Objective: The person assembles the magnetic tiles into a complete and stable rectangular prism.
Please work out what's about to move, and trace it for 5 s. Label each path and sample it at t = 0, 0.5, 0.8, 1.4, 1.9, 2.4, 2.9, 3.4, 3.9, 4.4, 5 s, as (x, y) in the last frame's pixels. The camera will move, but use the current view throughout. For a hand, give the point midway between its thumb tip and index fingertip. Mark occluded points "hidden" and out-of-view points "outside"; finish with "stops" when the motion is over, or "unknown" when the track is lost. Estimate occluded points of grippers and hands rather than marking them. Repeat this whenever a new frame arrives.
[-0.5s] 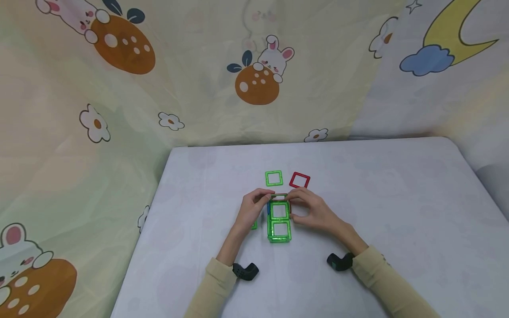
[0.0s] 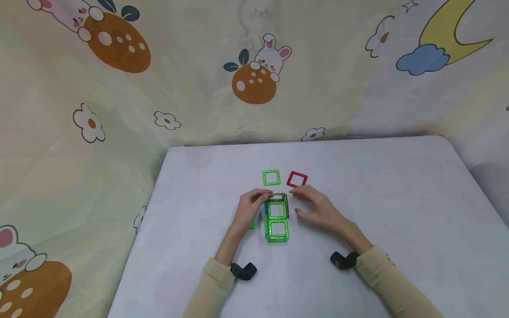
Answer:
red square magnetic tile: (297, 179) (296, 180) (296, 180) (294, 180) (297, 187) (302, 195) (303, 202) (299, 215) (294, 227) (291, 226) (290, 226)
right hand: (295, 202) (301, 184) (296, 182) (294, 181) (296, 188) (298, 194) (299, 204) (300, 218) (295, 230) stops

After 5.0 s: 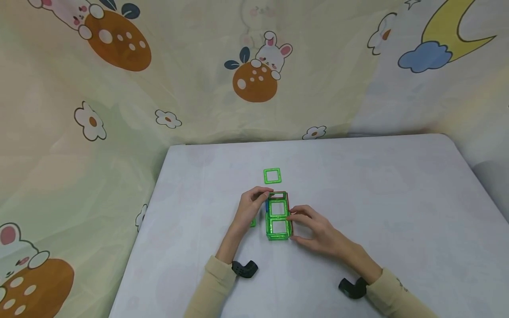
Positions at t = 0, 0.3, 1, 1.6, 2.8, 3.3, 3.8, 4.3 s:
magnetic tile box structure: (278, 216) (278, 216) (278, 216) (284, 212) (288, 204) stops
red square magnetic tile: (289, 203) (289, 203) (288, 203) (286, 197) (278, 192) stops
red square magnetic tile: (291, 224) (291, 224) (291, 223) (297, 212) (298, 192) stops
left hand: (273, 193) (273, 192) (272, 192) (270, 194) (268, 197) (272, 175) (278, 177) (274, 179)
right hand: (292, 231) (296, 232) (290, 237) (304, 224) (307, 205) stops

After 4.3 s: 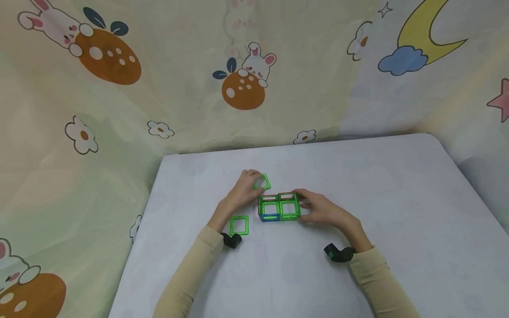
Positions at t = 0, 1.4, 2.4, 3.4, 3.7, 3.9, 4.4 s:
green square magnetic tile: (262, 183) (281, 195) (288, 201) stops
left hand: (266, 183) (287, 198) (295, 204) (271, 206) (258, 210) (252, 217) (243, 226)

